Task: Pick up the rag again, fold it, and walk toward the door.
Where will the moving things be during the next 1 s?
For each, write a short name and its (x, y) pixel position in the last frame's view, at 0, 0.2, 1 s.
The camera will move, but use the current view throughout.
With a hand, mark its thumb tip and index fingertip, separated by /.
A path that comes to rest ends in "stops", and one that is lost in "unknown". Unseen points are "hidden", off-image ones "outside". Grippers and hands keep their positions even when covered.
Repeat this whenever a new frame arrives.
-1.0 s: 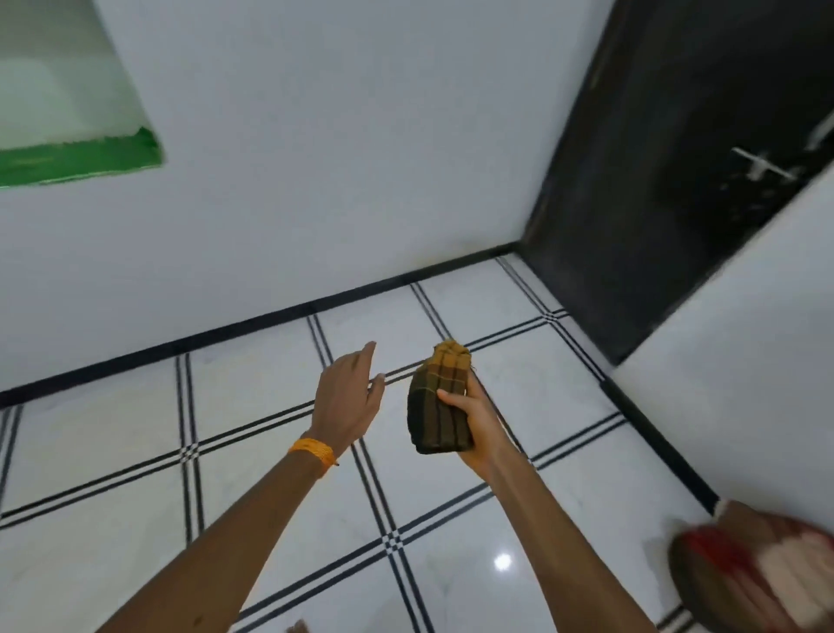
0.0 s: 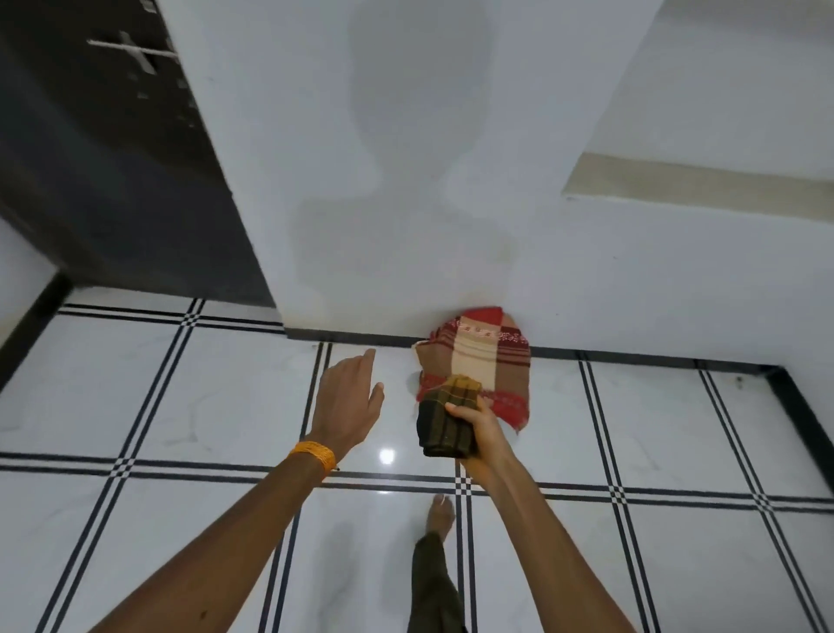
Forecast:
dark green and yellow checked rag: (447, 418) (481, 387) (484, 348)
left hand: (382, 383)/(368, 352) (428, 352)/(419, 324) (440, 337)/(439, 322)
right hand: (442, 412)/(445, 396) (477, 382)/(478, 375) (483, 340)/(483, 341)

